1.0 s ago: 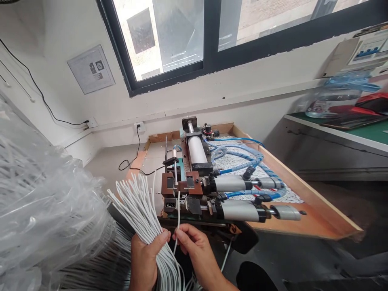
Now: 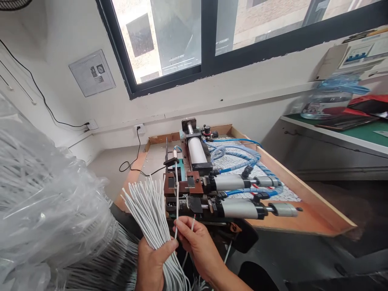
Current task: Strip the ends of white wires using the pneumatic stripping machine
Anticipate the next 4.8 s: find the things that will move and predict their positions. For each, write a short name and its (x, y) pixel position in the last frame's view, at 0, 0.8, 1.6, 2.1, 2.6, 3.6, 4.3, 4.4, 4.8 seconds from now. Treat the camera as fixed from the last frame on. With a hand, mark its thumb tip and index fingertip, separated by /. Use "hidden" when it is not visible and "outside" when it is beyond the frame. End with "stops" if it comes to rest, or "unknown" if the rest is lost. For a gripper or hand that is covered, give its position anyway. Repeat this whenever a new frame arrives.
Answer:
small bunch of stripped white wires: (190, 234) (191, 231) (191, 230) (192, 231) (189, 229) (196, 233) (195, 235) (189, 236) (200, 238)
left hand: (175, 240)/(171, 237) (172, 239)/(170, 237) (169, 232)/(164, 230) (171, 235)/(169, 232) (168, 232)/(164, 232) (173, 241)/(168, 240) (173, 241)/(170, 240) (175, 244)/(172, 242) (171, 240)/(169, 237)
right hand: (177, 220)/(176, 228) (176, 221)/(173, 229) (181, 213)/(179, 216) (176, 222)/(174, 229) (177, 214)/(174, 221) (181, 222)/(177, 230) (178, 231)/(175, 236) (175, 234)/(175, 246) (181, 231)/(182, 242)

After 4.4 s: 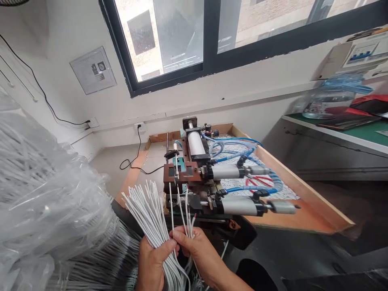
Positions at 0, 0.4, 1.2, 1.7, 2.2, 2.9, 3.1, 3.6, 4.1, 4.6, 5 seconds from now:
small bunch of stripped white wires: (189, 231) (200, 234) (197, 223) (191, 226) (195, 218) (195, 219) (193, 219) (195, 225) (188, 223) (199, 231) (190, 229)
left hand: (175, 239)/(173, 237) (171, 235)/(169, 232) (170, 231)/(166, 228) (174, 233)/(171, 226) (170, 226)/(166, 222) (172, 228)/(167, 225) (173, 229)/(168, 224) (174, 232)/(172, 224) (176, 235)/(173, 225) (171, 232)/(169, 229) (177, 237)/(174, 230)
right hand: (175, 229)/(175, 241) (182, 226)/(183, 237) (182, 214)/(181, 220) (176, 220)/(176, 227) (182, 206)/(180, 210) (181, 208)/(181, 211) (180, 208)/(181, 213) (179, 216)/(176, 222) (175, 215)/(174, 223) (183, 223)/(183, 229) (176, 223)/(176, 230)

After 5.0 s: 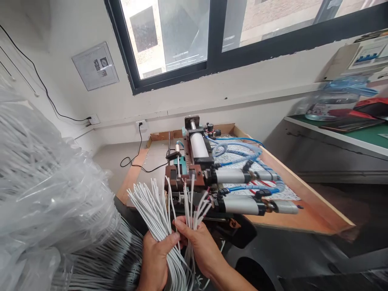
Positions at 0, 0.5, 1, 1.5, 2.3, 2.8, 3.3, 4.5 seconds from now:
large bundle of unstripped white wires: (161, 231) (159, 231) (158, 231) (159, 232) (150, 233) (151, 247) (145, 265) (157, 248)
small bunch of stripped white wires: (192, 226) (200, 229) (201, 226) (200, 232) (206, 256) outside outside outside
left hand: (178, 233)/(176, 226) (174, 229)/(171, 229) (173, 230)/(169, 228) (176, 232)/(175, 232) (164, 228)/(164, 225) (167, 246)/(168, 242) (162, 260)/(159, 264) (175, 251)/(167, 244)
right hand: (178, 220)/(177, 227) (183, 223)/(184, 230) (184, 220)/(187, 229) (183, 223)/(181, 232) (191, 261)/(188, 273) outside outside outside

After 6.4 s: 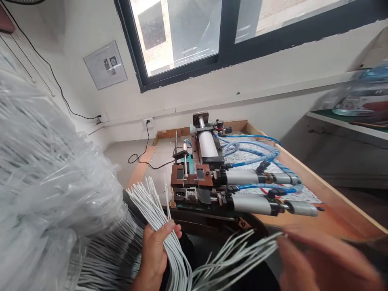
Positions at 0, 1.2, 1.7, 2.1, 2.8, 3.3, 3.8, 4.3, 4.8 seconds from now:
large bundle of unstripped white wires: (159, 225) (162, 221) (162, 218) (164, 217) (162, 215) (167, 219) (164, 219) (161, 219) (161, 216)
small bunch of stripped white wires: hidden (192, 216) (209, 217) (208, 213) (206, 210) (202, 216) (208, 218) (201, 225) (208, 216)
left hand: (173, 221)/(168, 218) (178, 218)/(175, 218) (175, 215)/(173, 217) (178, 219)/(174, 217) (177, 217)/(174, 218) (183, 224)/(180, 218) (180, 220)/(175, 219) (179, 219)/(177, 214) (175, 213)/(172, 211)

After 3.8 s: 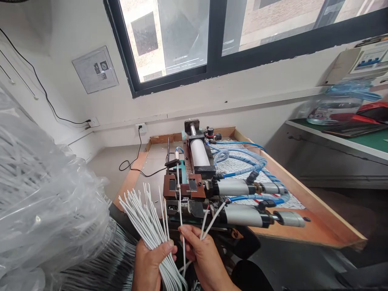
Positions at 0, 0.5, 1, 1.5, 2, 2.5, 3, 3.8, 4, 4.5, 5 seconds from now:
small bunch of stripped white wires: (202, 236) (194, 246) (202, 234) (196, 229) (201, 237) (193, 239) (199, 232) (200, 231) (194, 236) (205, 245) (194, 239)
left hand: (172, 241)/(167, 239) (172, 240)/(169, 234) (167, 233)/(164, 230) (170, 235)/(165, 234) (173, 242)/(169, 239) (173, 244)/(169, 241) (170, 238)/(163, 233) (169, 238)/(162, 235) (167, 236)/(163, 236) stops
right hand: (182, 226)/(183, 238) (172, 244)/(171, 241) (182, 225)/(183, 227) (179, 220)/(178, 225) (183, 227)/(179, 232) (176, 231)/(175, 240) (183, 221)/(180, 228) (184, 222)/(183, 230) (177, 233)/(175, 237) (182, 236)/(183, 246) (175, 238)/(175, 244)

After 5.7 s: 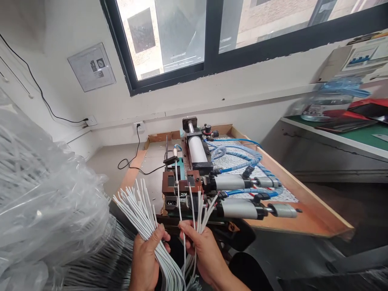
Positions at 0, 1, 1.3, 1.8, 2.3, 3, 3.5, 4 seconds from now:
large bundle of unstripped white wires: (149, 232) (150, 230) (150, 228) (154, 231) (153, 232) (157, 236) (155, 238) (152, 238)
small bunch of stripped white wires: (199, 229) (196, 228) (196, 220) (195, 228) (196, 223) (197, 224) (193, 234) (195, 229)
left hand: (162, 225)/(162, 228) (165, 225)/(163, 222) (165, 223)/(161, 221) (171, 230)/(166, 229) (168, 229)/(163, 227) (173, 237)/(168, 230) (172, 237)/(170, 234) (170, 237)/(164, 233)
right hand: (181, 221)/(182, 233) (181, 218)/(181, 225) (181, 211)/(181, 218) (178, 221)/(177, 225) (179, 216)/(178, 222) (182, 213)/(181, 220) (175, 227)/(173, 232) (180, 221)/(175, 227)

